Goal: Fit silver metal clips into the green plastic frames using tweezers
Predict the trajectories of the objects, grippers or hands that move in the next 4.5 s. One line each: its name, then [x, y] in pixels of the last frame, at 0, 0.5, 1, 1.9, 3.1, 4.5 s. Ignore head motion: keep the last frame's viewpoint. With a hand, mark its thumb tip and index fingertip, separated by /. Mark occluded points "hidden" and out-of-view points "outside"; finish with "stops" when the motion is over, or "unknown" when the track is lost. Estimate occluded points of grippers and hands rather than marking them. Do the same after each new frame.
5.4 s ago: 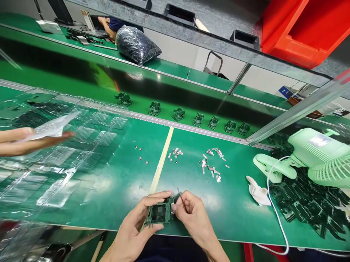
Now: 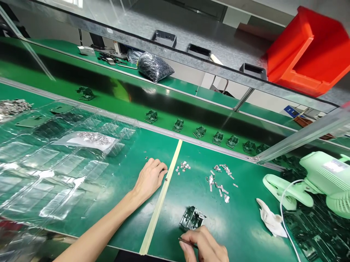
green plastic frame: [192, 218] [192, 218] [192, 221] [188, 230] [195, 238] outside
dark metal tweezers: hidden [189, 236] [202, 245] [201, 224] [211, 232] outside
left hand: [167, 169]/[167, 172] [178, 205]/[175, 215] [186, 232]/[184, 215] [190, 224]/[197, 208] [194, 248]/[204, 216] [175, 261]/outside

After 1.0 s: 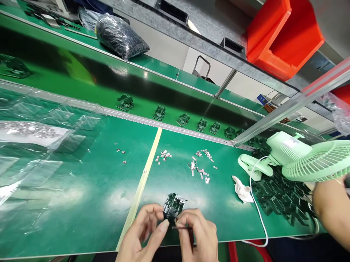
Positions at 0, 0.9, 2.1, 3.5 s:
green plastic frame: [173, 207] [169, 216] [177, 221] [167, 252]
dark metal tweezers: [183, 228] [182, 208] [192, 213] [173, 248]
left hand: [167, 219]/[165, 203] [171, 211]/[179, 194] [176, 231]/[185, 200] [157, 247]/[170, 247]
right hand: [184, 223]/[177, 228] [181, 209]/[179, 216] [182, 212]/[185, 219] [178, 259]/[166, 253]

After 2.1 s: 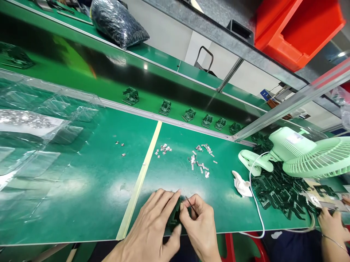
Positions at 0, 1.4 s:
green plastic frame: [176, 213] [166, 241]
dark metal tweezers: [191, 205] [172, 237]
left hand: [175, 221]/[184, 193] [157, 236]/[169, 236]
right hand: [181, 204]/[184, 211] [177, 247]/[165, 241]

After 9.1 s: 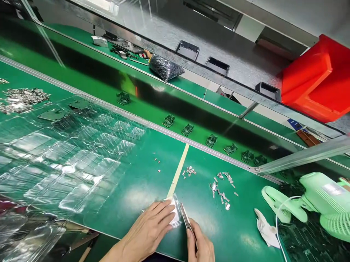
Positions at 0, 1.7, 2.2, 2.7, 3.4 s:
clear plastic bag of metal clips: [173, 213] hidden hidden [168, 219] [177, 179]
silver utility knife: [186, 220] hidden hidden [200, 195] [203, 167]

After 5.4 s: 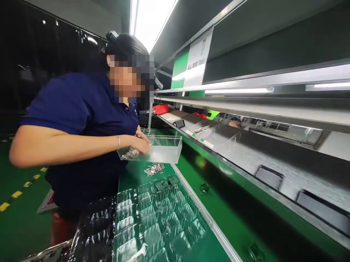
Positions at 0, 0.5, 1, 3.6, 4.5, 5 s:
clear plastic bag of metal clips: hidden hidden [175, 210] [214, 180] hidden outside
silver utility knife: hidden hidden [198, 190] [243, 172] hidden outside

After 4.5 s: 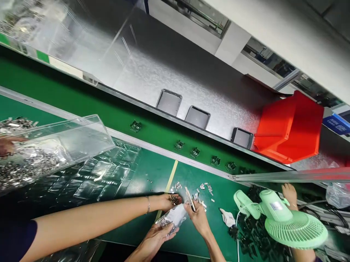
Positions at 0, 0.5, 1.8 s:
clear plastic bag of metal clips: [173, 217] [165, 205] [91, 164]
silver utility knife: [190, 199] [183, 187] [109, 145]
left hand: [173, 224]/[176, 219] [163, 210]/[167, 204] [70, 171]/[72, 168]
right hand: [184, 204]/[186, 210] [174, 191]/[177, 199] [105, 150]/[113, 153]

